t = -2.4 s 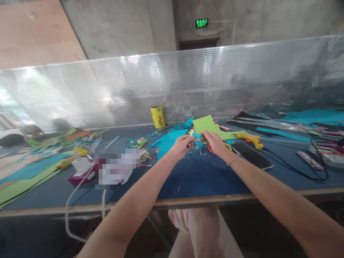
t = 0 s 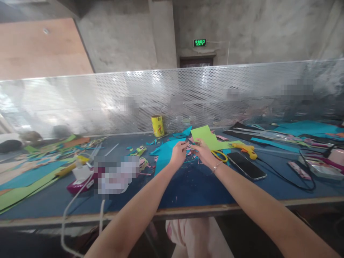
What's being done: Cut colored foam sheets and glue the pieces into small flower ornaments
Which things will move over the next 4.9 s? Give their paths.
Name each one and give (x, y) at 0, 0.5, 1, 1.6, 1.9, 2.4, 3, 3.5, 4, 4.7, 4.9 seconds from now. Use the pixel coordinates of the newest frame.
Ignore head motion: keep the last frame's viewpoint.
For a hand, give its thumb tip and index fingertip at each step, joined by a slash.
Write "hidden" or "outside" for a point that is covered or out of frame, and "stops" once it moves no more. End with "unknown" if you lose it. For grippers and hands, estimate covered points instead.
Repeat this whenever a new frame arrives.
pink and blue foam ornament: hidden (194, 146) (191, 148) (189, 149) (189, 149) (188, 150) (188, 150) (189, 150) (190, 149) (191, 151) (190, 154)
left hand: (186, 148)/(192, 144) (193, 150)/(192, 147) (191, 151)/(187, 145) (188, 145)/(186, 143) (190, 146)/(186, 144) (190, 145)/(185, 144) (189, 144)/(185, 144) (186, 142)/(185, 142) (187, 143)/(187, 142) (175, 141)/(176, 141) (178, 142)/(178, 143)
right hand: (190, 146)/(194, 140) (194, 146)/(197, 138) (191, 145)/(193, 142) (191, 147)/(192, 142) (190, 147)/(192, 142) (190, 148)/(191, 142) (189, 147)/(192, 142) (190, 147)/(191, 142) (191, 146)/(194, 141) (193, 150)/(194, 144) (192, 154)/(192, 147)

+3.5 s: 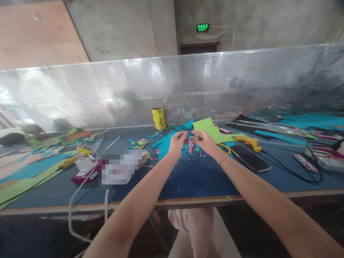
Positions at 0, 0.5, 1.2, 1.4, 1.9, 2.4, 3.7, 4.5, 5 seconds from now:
red-handled scissors: hidden hidden hidden hidden hidden hidden (211, 147) (220, 126) (235, 124)
pink and blue foam ornament: (191, 142) (192, 141) (193, 144) (193, 147) (193, 155) stops
pink foam ring: hidden hidden (176, 137) (176, 137) (176, 137) (187, 142) hidden hidden hidden
left hand: (189, 134)/(187, 134) (189, 135)/(189, 135) (177, 133)/(178, 134) (180, 134)/(180, 136) (179, 135)/(179, 137) (184, 136)/(181, 139) (172, 133)/(171, 136) (180, 137)/(180, 140) (195, 154)/(197, 148)
right hand: (192, 140)/(194, 134) (193, 139)/(196, 133) (195, 142)/(196, 136) (194, 146)/(194, 139) (192, 154)/(192, 147) (193, 145)/(191, 142) (211, 148)/(209, 143) (215, 124)/(220, 120) (228, 122)/(233, 122)

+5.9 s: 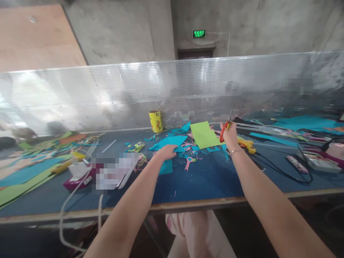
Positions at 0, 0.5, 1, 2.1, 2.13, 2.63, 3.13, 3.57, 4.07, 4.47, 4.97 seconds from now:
red-handled scissors: (227, 125) (213, 128) (202, 136) (212, 130) (212, 130) (205, 131) (205, 137) (202, 144) stops
large blue foam sheet: (168, 145) (172, 148) (175, 152) (193, 130) (192, 130) (187, 141) (176, 139) (178, 142) (179, 142) (179, 143) (181, 145)
pink foam ring: hidden (174, 146) (175, 157) stops
left hand: (175, 153)/(179, 148) (171, 136)/(172, 130) (180, 142)/(185, 134) (185, 138)/(187, 140) (185, 138)/(187, 140) (186, 138)/(183, 135) (170, 130)/(170, 132) (174, 132)/(174, 135) (175, 133)/(175, 138) (175, 132)/(170, 140) (178, 134)/(173, 142)
right hand: (221, 124)/(226, 123) (207, 132)/(212, 126) (196, 138)/(199, 135) (202, 133)/(205, 130) (201, 133)/(205, 129) (195, 139)/(199, 132) (199, 140)/(201, 139) (195, 146)/(196, 146) unknown

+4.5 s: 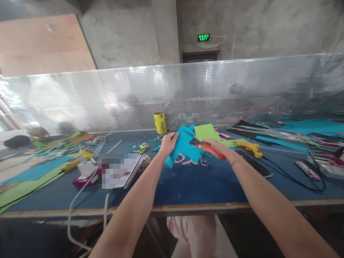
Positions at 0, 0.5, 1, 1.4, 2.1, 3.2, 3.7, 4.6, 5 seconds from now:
large blue foam sheet: (184, 144) (188, 146) (188, 147) (190, 150) (173, 146) (161, 149) stops
left hand: (179, 134)/(175, 141) (182, 136)/(177, 143) (183, 136)/(179, 144) (186, 138)/(183, 146) (161, 138)/(163, 139) (181, 152)/(182, 152) (183, 138)/(178, 140) (185, 137)/(180, 140) (185, 137)/(181, 140)

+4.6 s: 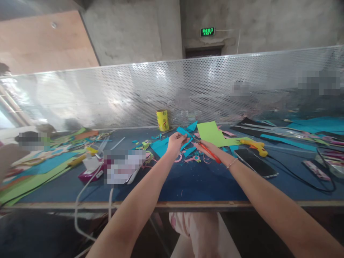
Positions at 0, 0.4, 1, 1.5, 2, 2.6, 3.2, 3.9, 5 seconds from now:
red-handled scissors: (203, 146) (203, 146) (203, 146) (203, 145) (204, 144) (208, 136) (209, 136) (211, 134) (206, 137)
small blue foam piece: (184, 133) (184, 133) (185, 132) (185, 132) (186, 134) (197, 143) stops
left hand: (188, 135)/(183, 137) (188, 134)/(184, 138) (187, 133)/(185, 136) (189, 134)/(186, 138) (190, 135)/(187, 139) (200, 149)/(198, 149) (199, 144)/(196, 146) (194, 148)/(195, 145) (198, 146)/(199, 142)
right hand: (195, 146)/(200, 149) (196, 146)/(200, 150) (195, 144)/(201, 151) (195, 143)/(200, 151) (195, 143)/(202, 150) (199, 141)/(203, 136) (202, 143)/(203, 135) (206, 140)/(205, 135) (202, 141)/(202, 134)

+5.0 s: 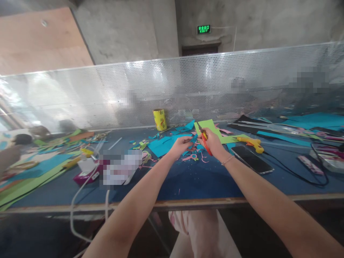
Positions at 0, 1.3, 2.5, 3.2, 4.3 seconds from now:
red-handled scissors: (203, 135) (200, 138) (205, 137) (203, 144) (201, 145)
small blue foam piece: (194, 139) (194, 139) (190, 136) (180, 130) (179, 130)
left hand: (195, 144)/(196, 140) (194, 146)/(195, 145) (190, 142)/(191, 141) (180, 132)/(180, 133) (179, 133)/(176, 131)
right hand: (199, 139)/(199, 132) (198, 140)/(197, 133) (203, 140)/(200, 135) (195, 144)/(197, 144) (192, 143)/(197, 146)

